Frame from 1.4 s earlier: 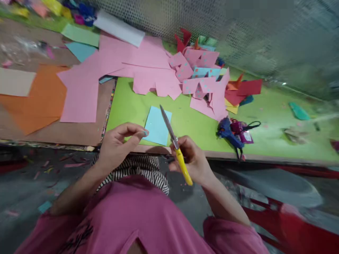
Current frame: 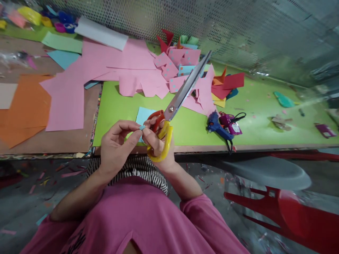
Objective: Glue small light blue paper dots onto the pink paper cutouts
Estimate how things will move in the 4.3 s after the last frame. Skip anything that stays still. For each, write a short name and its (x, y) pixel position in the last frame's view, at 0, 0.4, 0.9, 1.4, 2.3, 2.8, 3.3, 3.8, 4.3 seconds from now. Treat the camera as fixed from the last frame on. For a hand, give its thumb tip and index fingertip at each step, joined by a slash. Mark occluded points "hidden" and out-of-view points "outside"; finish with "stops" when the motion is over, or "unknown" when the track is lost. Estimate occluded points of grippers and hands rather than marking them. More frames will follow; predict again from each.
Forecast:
scissors with yellow and red handles: (169, 115) (160, 123) (171, 119) (167, 124) (155, 146) (156, 147) (165, 140) (185, 124) (190, 119)
small light blue paper dot: (142, 128) (142, 134) (144, 132) (141, 132) (131, 131) (131, 130) (130, 126) (131, 125) (147, 121)
left hand: (140, 130)/(138, 130) (137, 137)/(137, 136) (141, 135)/(142, 131) (138, 132)/(138, 133) (127, 129)/(125, 132) (129, 131)/(127, 131) (129, 127)/(125, 129) (130, 124)/(127, 126) (146, 121)/(145, 122)
right hand: (140, 128)/(151, 123) (140, 141)/(153, 130) (142, 132)/(155, 127) (138, 133)/(152, 127) (146, 162)/(154, 145) (145, 160)/(163, 151) (154, 153)/(165, 140) (179, 127)/(189, 121) (190, 123)/(191, 114)

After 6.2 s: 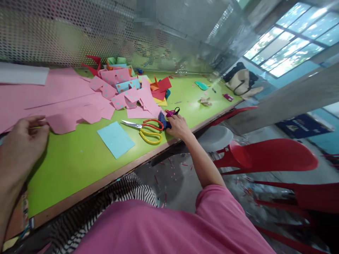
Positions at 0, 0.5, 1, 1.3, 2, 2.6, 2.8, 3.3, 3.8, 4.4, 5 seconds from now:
blue hot glue gun: (165, 121) (183, 98) (51, 114) (50, 116) (55, 119) (59, 120) (61, 120) (59, 121) (62, 121) (64, 121) (130, 115)
left hand: (52, 127)/(51, 115) (51, 124)/(49, 119) (56, 125)/(50, 113) (51, 120)/(54, 117) (50, 122)/(48, 114) (55, 125)/(56, 117) stops
right hand: (168, 128)/(167, 121) (173, 108)/(170, 103) (61, 118)/(73, 125) (61, 121)/(75, 127) (63, 124)/(78, 129) (64, 126)/(81, 132) (65, 125)/(83, 132) (60, 126)/(86, 135) (63, 126)/(87, 135) (61, 127)/(85, 134) (130, 124)/(135, 119)

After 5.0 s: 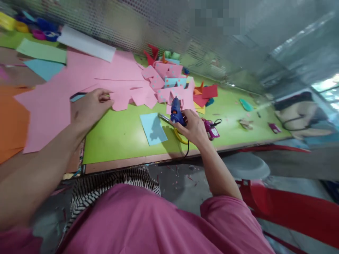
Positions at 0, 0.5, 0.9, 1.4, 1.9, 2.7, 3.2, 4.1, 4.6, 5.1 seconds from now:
blue hot glue gun: (177, 113) (186, 129) (185, 120) (185, 120) (185, 120) (185, 120) (185, 120) (185, 120) (185, 120) (188, 120)
small light blue paper dot: hidden hidden (154, 123) (154, 119) (156, 123) (149, 115) (114, 95) stops
right hand: (172, 122)/(177, 118) (180, 130)/(180, 126) (154, 125)/(154, 125) (156, 122)/(155, 120) (156, 123)/(157, 123) (148, 114)/(151, 116) (118, 94)/(119, 96) (122, 104)/(115, 94) (126, 103)/(115, 95) (168, 109)/(166, 106)

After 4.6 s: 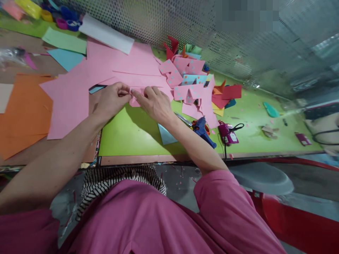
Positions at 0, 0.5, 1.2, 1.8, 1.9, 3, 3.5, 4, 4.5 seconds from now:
blue hot glue gun: (202, 131) (207, 127) (214, 121) (157, 104) (153, 104) (152, 106) stops
right hand: (141, 99)/(131, 90) (185, 108)/(182, 105) (202, 129)/(200, 123) (150, 110)/(152, 115) (147, 110)/(150, 117) (147, 111)/(154, 118) stops

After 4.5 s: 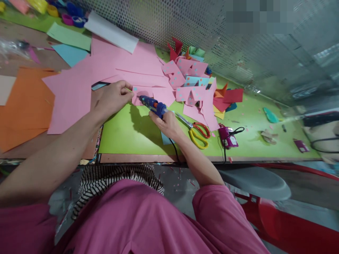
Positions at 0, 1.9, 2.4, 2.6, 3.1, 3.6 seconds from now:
blue hot glue gun: (155, 107) (206, 127) stops
small light blue paper dot: hidden (168, 122) (165, 120) (168, 116) (165, 112) (139, 97)
right hand: (149, 112)/(155, 117) (170, 123)/(168, 122) (168, 120)/(166, 122) (168, 117)/(169, 118) (167, 115)/(166, 112) (142, 94)/(140, 94)

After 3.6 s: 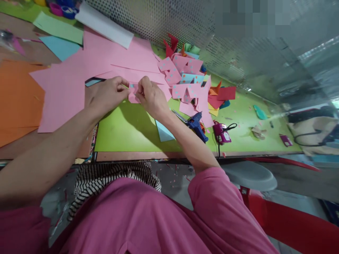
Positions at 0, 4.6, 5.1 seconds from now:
blue hot glue gun: (197, 125) (169, 107) (158, 106)
right hand: (138, 91)/(137, 91) (155, 111)/(153, 118) (146, 111)/(149, 117)

